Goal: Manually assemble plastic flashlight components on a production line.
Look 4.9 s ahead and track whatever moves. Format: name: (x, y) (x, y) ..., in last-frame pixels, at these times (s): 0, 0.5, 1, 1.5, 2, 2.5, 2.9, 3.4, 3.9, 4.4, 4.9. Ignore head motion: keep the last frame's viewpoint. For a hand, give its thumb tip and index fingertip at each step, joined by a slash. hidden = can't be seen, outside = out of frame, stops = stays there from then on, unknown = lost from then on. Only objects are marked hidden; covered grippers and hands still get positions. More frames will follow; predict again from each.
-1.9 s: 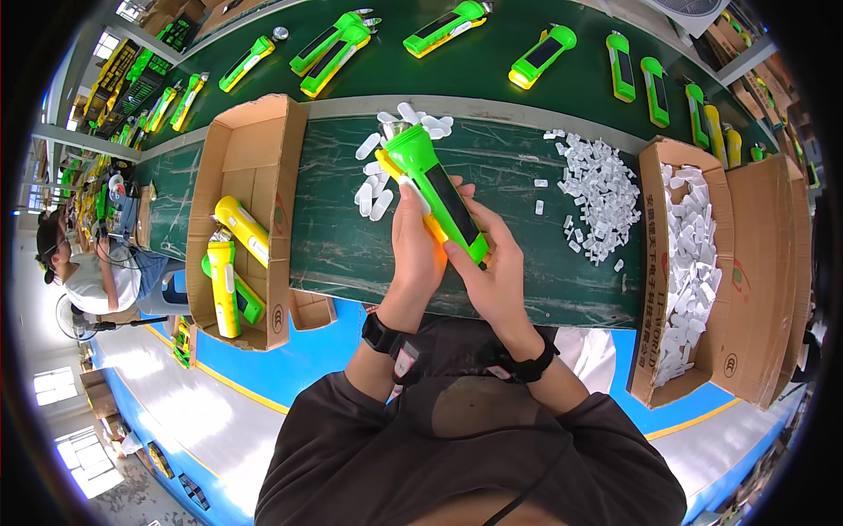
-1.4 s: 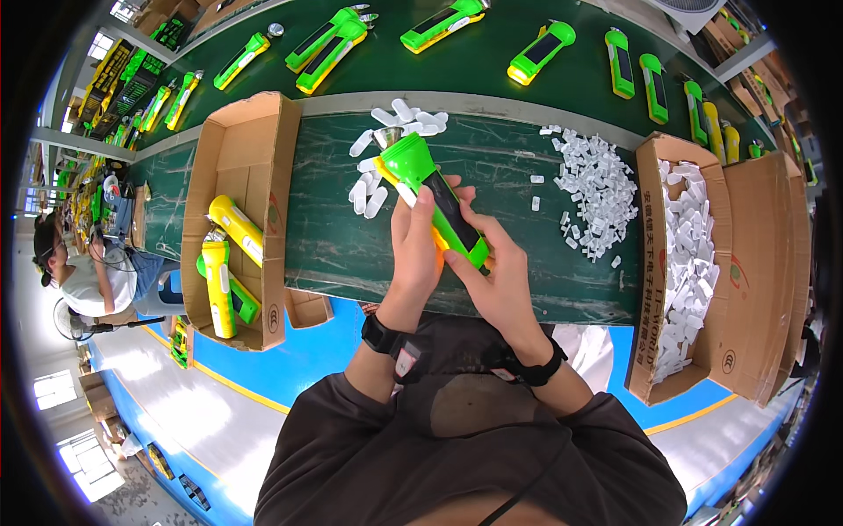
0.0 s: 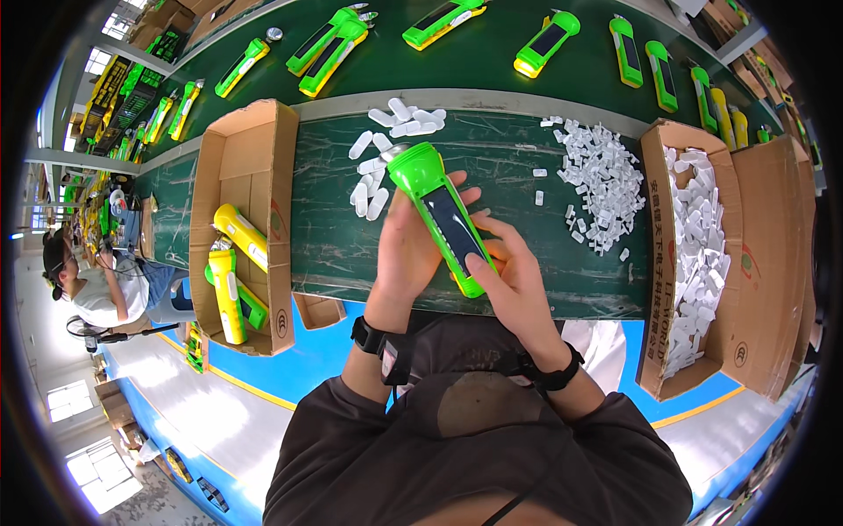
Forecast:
green and yellow flashlight: (440, 217) (445, 204) (440, 214) (443, 206) (445, 224) (437, 231) (438, 244) (459, 245) (477, 237) (486, 245) (473, 263)
left hand: (383, 189)/(440, 164) (419, 194)/(441, 166) (390, 194)/(437, 165) (419, 193)/(446, 168) (371, 180)/(431, 158) (365, 187)/(427, 163) (369, 201)/(411, 178) (431, 232)/(438, 185) (496, 247)/(452, 184) (519, 263)/(473, 210) (469, 242)/(477, 207)
right hand: (467, 262)/(471, 225) (472, 243)/(479, 205) (459, 261)/(462, 224) (467, 254)/(472, 215) (475, 273)/(486, 223) (463, 297)/(473, 277) (464, 302)/(477, 283) (451, 239)/(458, 181) (509, 220)/(488, 180) (518, 244)/(486, 192) (527, 204)/(549, 189)

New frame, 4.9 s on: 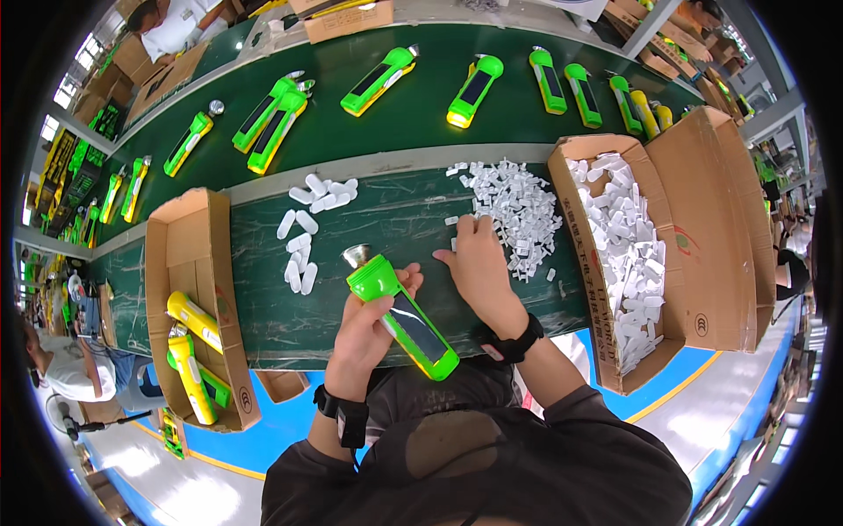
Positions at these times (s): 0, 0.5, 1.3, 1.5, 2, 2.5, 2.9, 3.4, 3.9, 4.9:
green and yellow flashlight: (400, 317) (384, 290) (361, 270) (366, 271) (395, 256) (395, 258) (394, 253) (325, 97) (358, 93) (337, 106)
green and yellow flashlight: (474, 89) (474, 89) (474, 89) (474, 89) (474, 89) (474, 89) (474, 89) (474, 89) (524, 84) (360, 252)
small white switch button: (456, 243) (442, 228) hidden hidden hidden (406, 230) (406, 225) hidden hidden hidden
left hand: (392, 299)/(396, 265) (386, 281)/(386, 251) (404, 276)/(362, 238) (401, 276)/(365, 239) (421, 291)/(392, 255) (429, 300)/(421, 276) (432, 292)/(424, 267) (337, 122)/(331, 125) (358, 104)/(339, 106) (369, 236)/(393, 211)
right hand: (446, 250)/(463, 232) (443, 237)/(442, 231) (388, 256)/(380, 237) (390, 259)/(383, 232) (412, 236)/(410, 211) (408, 235)/(410, 209) (407, 225)/(406, 202) (481, 97)/(522, 100) (475, 123)/(513, 104) (427, 272)/(426, 233)

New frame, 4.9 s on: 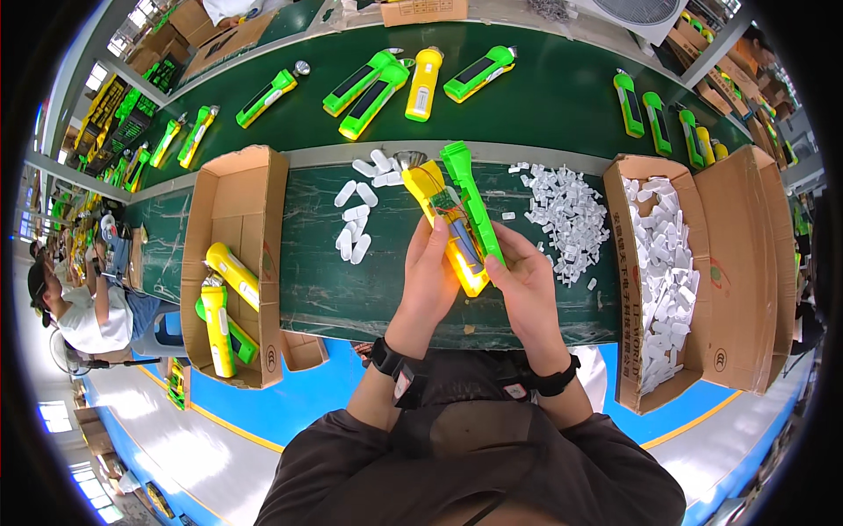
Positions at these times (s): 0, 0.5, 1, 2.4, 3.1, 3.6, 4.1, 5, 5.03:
green and yellow flashlight: (454, 220) (452, 218) (435, 228) (393, 233) (384, 229) (389, 224) (399, 220) (390, 227) (390, 227)
white oval plastic cover: hidden hidden hidden (396, 209) (379, 224) (381, 222) (372, 210) (365, 220) (365, 220)
left hand: (433, 217)/(457, 198) (433, 219)/(449, 198) (422, 228)/(437, 205) (423, 237)/(397, 206) (413, 221)/(391, 207) (420, 224)/(401, 203) (382, 209)/(401, 196) (368, 219)/(398, 207) (365, 220)/(396, 206)
right hand: (484, 260)/(487, 224) (490, 248)/(486, 218) (461, 269)/(461, 239) (401, 212)/(396, 184) (388, 221)/(391, 214) (408, 234)/(411, 206) (446, 251)/(444, 227) (422, 278)/(428, 244) (420, 278)/(428, 243)

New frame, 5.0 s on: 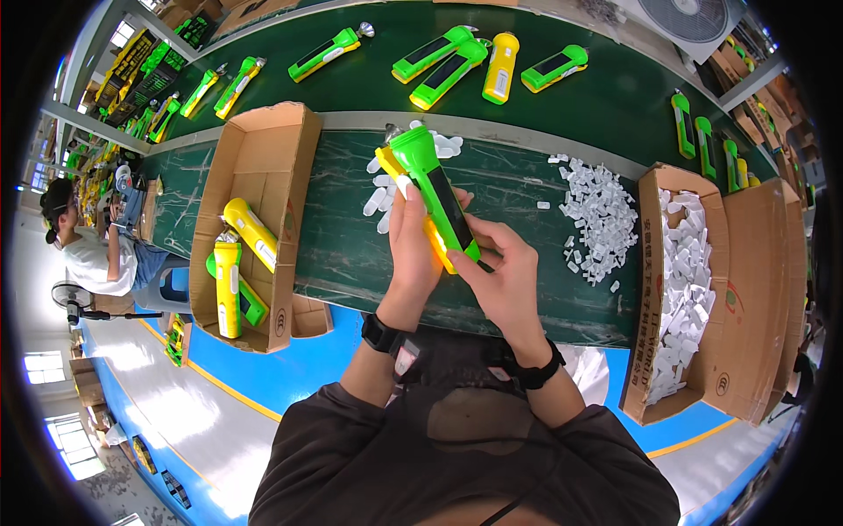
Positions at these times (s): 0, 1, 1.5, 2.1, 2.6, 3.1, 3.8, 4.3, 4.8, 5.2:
green and yellow flashlight: (429, 197) (444, 238) (454, 240) (460, 203) (462, 199) (471, 203) (379, 54) (408, 62) (413, 69) (413, 69)
green and yellow flashlight: (553, 68) (553, 68) (553, 68) (553, 68) (553, 68) (553, 68) (553, 68) (568, 52) (504, 125) (520, 195)
small white switch button: (543, 205) (543, 205) (543, 210) (475, 202) (470, 192) (477, 194) hidden hidden hidden hidden
white oval plastic cover: (404, 187) (425, 213) (434, 226) hidden hidden hidden hidden hidden hidden hidden
left hand: (405, 186)/(437, 178) (383, 186)/(443, 171) (448, 245)/(458, 207) (483, 232)/(438, 171) (474, 234)/(437, 171) (477, 240)/(444, 175) (388, 74)/(369, 54) (407, 84)/(392, 70) (476, 139)/(523, 149) (488, 192)/(508, 181)
right hand: (453, 254)/(465, 219) (457, 304)/(472, 260) (542, 212)/(545, 194) (476, 201)/(475, 199) (473, 193)/(475, 170) (477, 197)/(478, 176) (584, 87)/(592, 94) (570, 71)/(581, 81) (511, 168)/(539, 139) (514, 239)/(532, 199)

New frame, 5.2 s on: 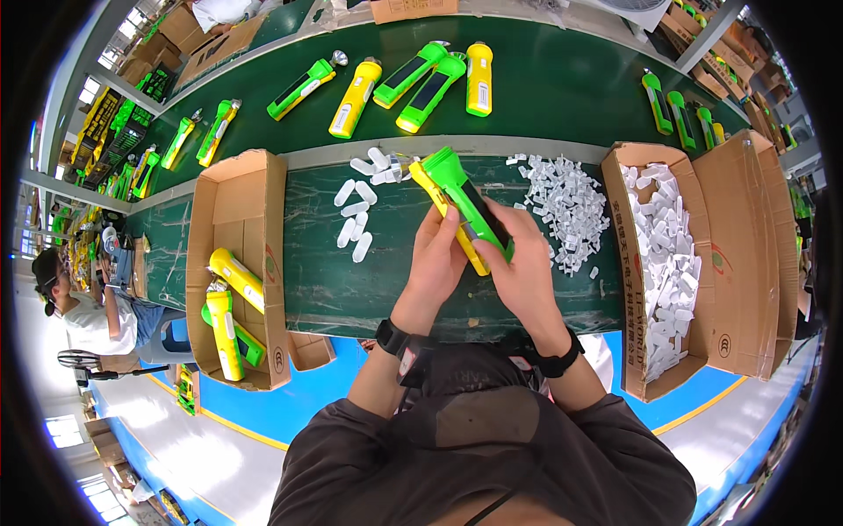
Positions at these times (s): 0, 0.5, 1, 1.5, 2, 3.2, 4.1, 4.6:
green and yellow flashlight: (464, 210) (454, 218) (451, 218) (446, 221) (393, 244) (374, 241) (378, 232) (391, 228)
white oval plastic cover: hidden hidden hidden hidden hidden (407, 210) (392, 227) (381, 213)
left hand: (446, 205)/(466, 190) (442, 210)/(466, 194) (450, 213)/(461, 196) (446, 211)/(461, 196) (410, 247)/(400, 214) (423, 230)/(403, 209) (432, 228)/(393, 196) (385, 213)/(407, 204)
right hand: (479, 246)/(490, 204) (492, 236)/(489, 207) (490, 225)/(490, 200) (489, 234)/(487, 207) (460, 241)/(457, 219) (415, 212)/(408, 193) (397, 234)/(405, 228) (441, 256)/(443, 222)

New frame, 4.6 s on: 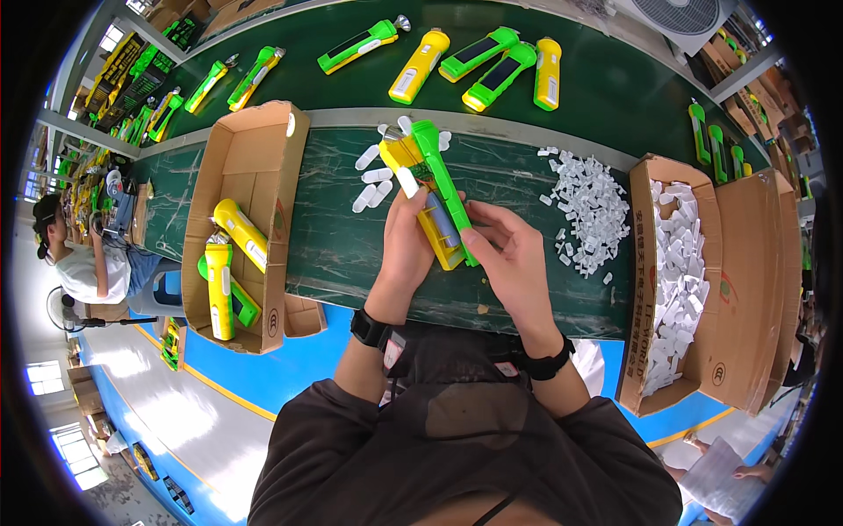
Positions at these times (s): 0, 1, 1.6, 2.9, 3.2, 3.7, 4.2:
green and yellow flashlight: (429, 195) (427, 205) (448, 215) (485, 258) (454, 247) (428, 237) (439, 243)
white oval plastic cover: (408, 183) (408, 195) (422, 199) hidden hidden hidden hidden
small white switch button: hidden hidden hidden (544, 200) (542, 203) (538, 209) (555, 226)
left hand: (414, 184)/(437, 178) (403, 195)/(444, 191) (432, 196)/(460, 181) (456, 215)/(490, 206) (430, 209)/(488, 204) (403, 219)/(487, 189) (408, 223)/(469, 233)
right hand: (465, 237)/(471, 203) (449, 252)/(461, 219) (469, 267)/(482, 234) (543, 214)/(548, 197) (544, 211)/(546, 205) (541, 206)/(538, 203) (557, 228)/(557, 214)

